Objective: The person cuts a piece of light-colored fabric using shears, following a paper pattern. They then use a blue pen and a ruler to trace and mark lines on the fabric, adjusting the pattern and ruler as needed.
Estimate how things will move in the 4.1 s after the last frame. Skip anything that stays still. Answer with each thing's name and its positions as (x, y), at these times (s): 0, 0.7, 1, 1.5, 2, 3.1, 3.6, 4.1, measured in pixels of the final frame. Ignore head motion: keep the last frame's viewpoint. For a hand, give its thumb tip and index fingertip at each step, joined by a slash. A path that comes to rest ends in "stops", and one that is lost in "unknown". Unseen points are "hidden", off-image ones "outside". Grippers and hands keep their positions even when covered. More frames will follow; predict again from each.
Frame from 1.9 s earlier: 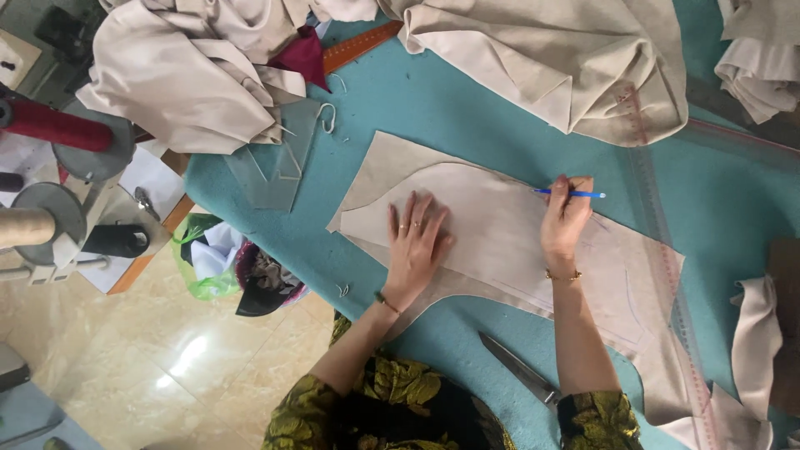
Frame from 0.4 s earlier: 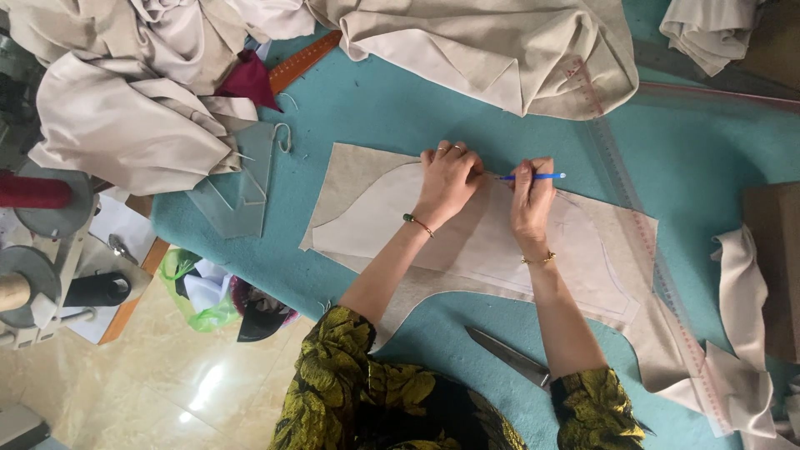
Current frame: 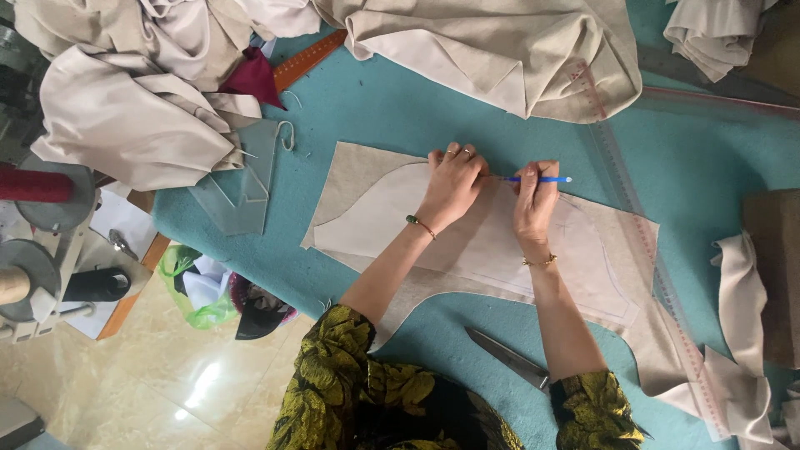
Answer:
blue pen: (538, 179) (539, 178) (538, 178) (530, 178) (531, 178) (545, 250) (609, 322) (467, 301)
left hand: (486, 180)/(480, 179) (487, 182)/(485, 179) (487, 182)/(486, 181) (479, 185)/(483, 187) (482, 186)/(482, 191) (497, 294)/(503, 252) (343, 255)/(316, 222) (305, 264)/(305, 244)
right hand: (533, 164)/(524, 175) (534, 163)/(524, 175) (534, 163)/(522, 173) (522, 164)/(519, 173) (526, 165)/(519, 175) (537, 242)/(532, 236) (591, 312)/(622, 294) (469, 293)/(454, 285)

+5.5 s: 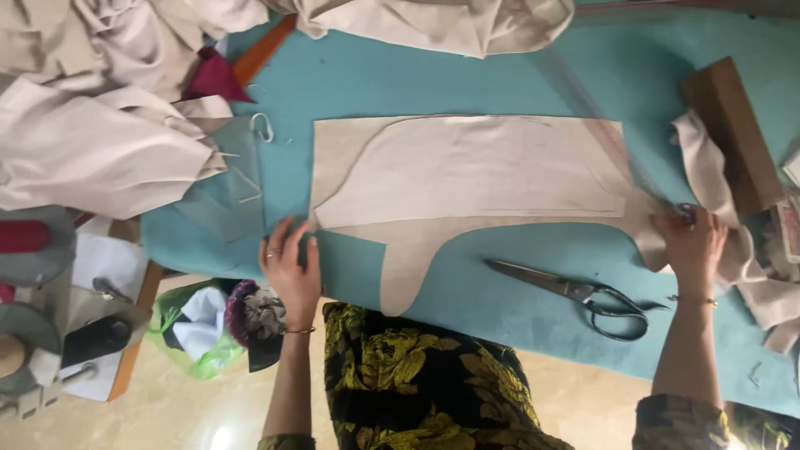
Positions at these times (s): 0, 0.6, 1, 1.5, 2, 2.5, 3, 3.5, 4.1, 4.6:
blue pen: (685, 214) (695, 239) (511, 209) (451, 205) (383, 222) (376, 224) (377, 230) (375, 243) (372, 218) (368, 221)
long clear ruler with red markings: (631, 160) (639, 168) (398, 212) (365, 207) (367, 207) (367, 211) stops
left hand: (311, 235)/(309, 224) (317, 240)/(315, 225) (334, 220)/(318, 206) (316, 214)/(288, 211) stops
right hand: (654, 218)/(681, 209) (680, 215)/(682, 219) (485, 202)/(494, 203) (447, 190)/(430, 189) (379, 217)/(375, 223) (371, 219)/(369, 224) (374, 224)/(370, 230) (369, 240)/(365, 244) (370, 212)/(367, 217) (365, 217)/(362, 220)

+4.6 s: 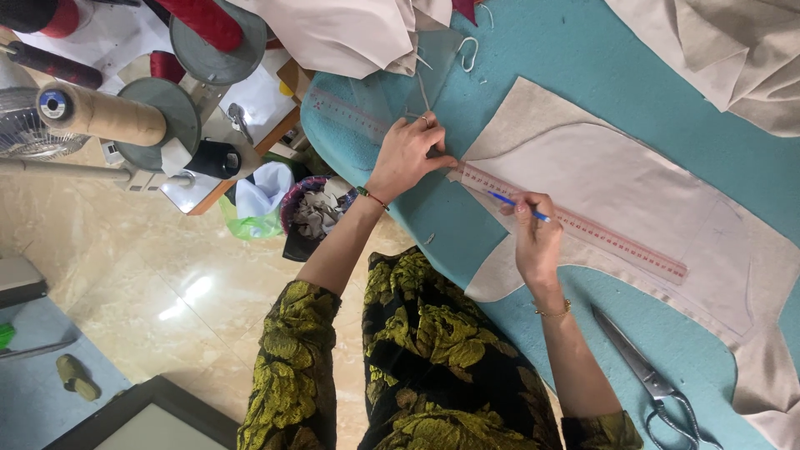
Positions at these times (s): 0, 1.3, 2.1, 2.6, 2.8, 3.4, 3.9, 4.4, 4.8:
blue pen: (518, 205) (478, 205) (528, 226) (585, 246) (641, 286) (679, 373) (656, 376) (609, 344) (676, 397)
long clear ruler with red markings: (496, 186) (499, 186) (501, 188) (503, 189) (502, 188) (566, 270) (753, 187) (783, 203) (653, 274)
left hand: (459, 165)/(435, 150) (459, 163)/(437, 151) (459, 162)/(440, 150) (459, 163)/(440, 149) (459, 162)/(439, 149) (558, 234)/(548, 214) (714, 279)/(726, 262) (744, 190)/(770, 185) (662, 281)/(702, 286)
right hand: (520, 200)/(510, 199) (471, 202)/(471, 197) (525, 225)/(517, 219) (584, 245)/(579, 240) (645, 278)/(631, 270) (593, 347)/(615, 334) (610, 347)/(646, 332) (637, 363)/(606, 322) (687, 411)/(684, 391)

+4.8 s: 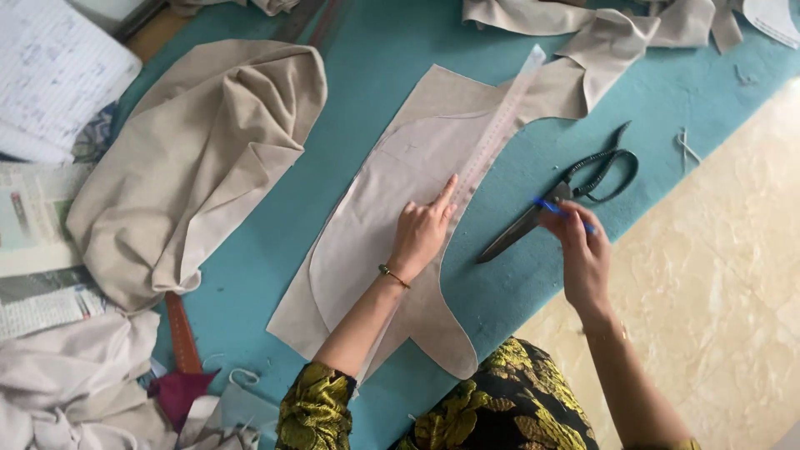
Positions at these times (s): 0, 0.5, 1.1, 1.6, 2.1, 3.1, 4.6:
blue pen: (565, 216) (548, 137) (542, 134) (536, 134) (520, 157) (514, 162) (501, 187)
long clear ruler with red markings: (448, 215) (449, 212) (450, 210) (449, 212) (451, 211) (452, 204) (456, 200)
right hand: (577, 213)/(559, 203) (558, 139)/(550, 125) (545, 135)/(540, 122) (540, 135)/(535, 121) (517, 155)/(512, 142) (514, 160)/(506, 150) (502, 188)/(493, 178)

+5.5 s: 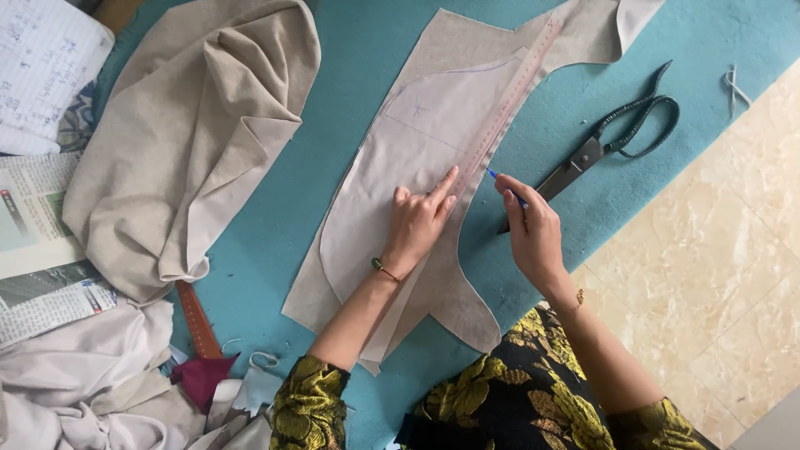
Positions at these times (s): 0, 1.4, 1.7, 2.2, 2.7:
blue pen: (509, 190) (483, 214) (457, 266) (468, 250) (453, 267)
long clear ruler with red markings: (459, 190) (455, 196) (456, 198) (447, 205) (448, 204)
left hand: (454, 200)/(458, 167) (446, 215)/(449, 184) (447, 215)/(448, 185) (435, 232)/(437, 201) (436, 231)/(436, 201)
right hand: (508, 195)/(497, 178) (481, 221)/(471, 205) (455, 270)/(443, 259) (469, 258)/(456, 245) (450, 277)/(441, 266)

